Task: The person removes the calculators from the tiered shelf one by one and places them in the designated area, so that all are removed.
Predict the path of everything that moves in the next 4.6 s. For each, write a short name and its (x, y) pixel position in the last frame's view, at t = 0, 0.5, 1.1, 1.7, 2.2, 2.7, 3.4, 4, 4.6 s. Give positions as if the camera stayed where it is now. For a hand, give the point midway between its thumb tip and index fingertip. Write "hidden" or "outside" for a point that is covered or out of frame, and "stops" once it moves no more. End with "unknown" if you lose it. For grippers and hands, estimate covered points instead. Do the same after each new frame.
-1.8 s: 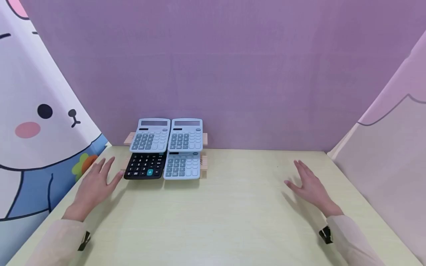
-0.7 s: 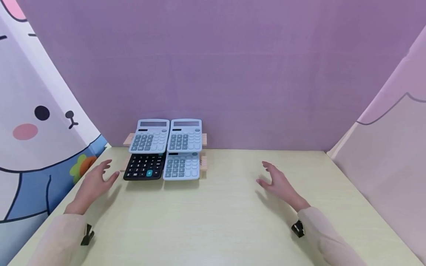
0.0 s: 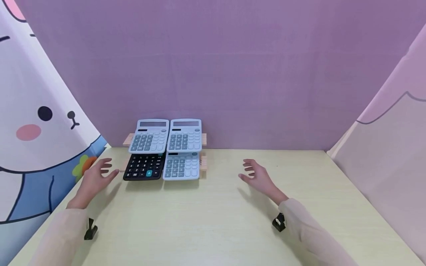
left hand: (113, 165) (114, 162) (119, 162) (122, 162) stops
right hand: (240, 168) (226, 168) (215, 167) (209, 164) (205, 164) stops

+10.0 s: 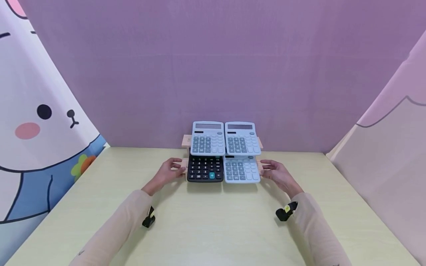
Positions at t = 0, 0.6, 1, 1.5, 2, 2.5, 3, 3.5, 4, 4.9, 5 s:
right hand: (260, 167) (262, 168) (267, 166) (270, 161) (266, 154) (261, 152) (258, 150) (257, 150) (257, 150) (261, 150) (262, 149)

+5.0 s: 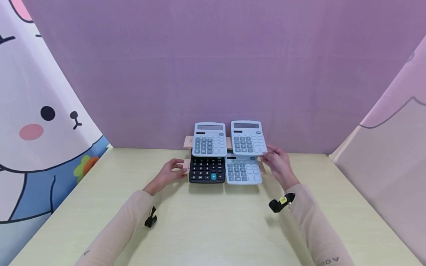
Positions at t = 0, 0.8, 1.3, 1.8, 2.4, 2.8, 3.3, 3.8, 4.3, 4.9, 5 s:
light blue calculator: (248, 137) (259, 138) (267, 139) (275, 141) (282, 144) (283, 149) (281, 156) (280, 162) stops
right hand: (264, 150) (274, 151) (283, 152) (290, 153) (298, 157) (299, 161) (297, 168) (296, 172) stops

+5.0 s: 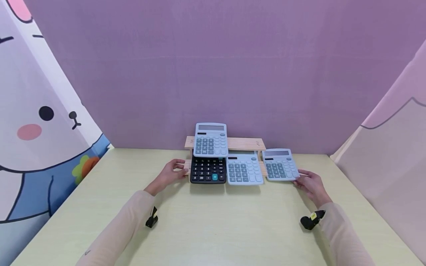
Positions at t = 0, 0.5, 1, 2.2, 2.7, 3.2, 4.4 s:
right hand: (296, 175) (296, 175) (296, 177) (297, 178) (298, 177) (294, 172) (265, 166)

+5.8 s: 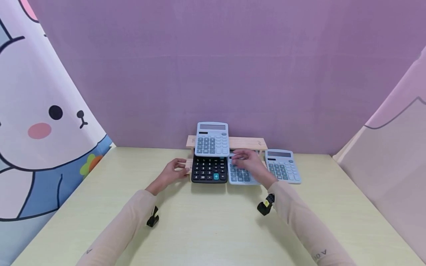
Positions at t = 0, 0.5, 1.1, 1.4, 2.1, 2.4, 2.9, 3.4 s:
right hand: (233, 157) (226, 154) (225, 151) (225, 151) (225, 152) (226, 152) (225, 153) (229, 154)

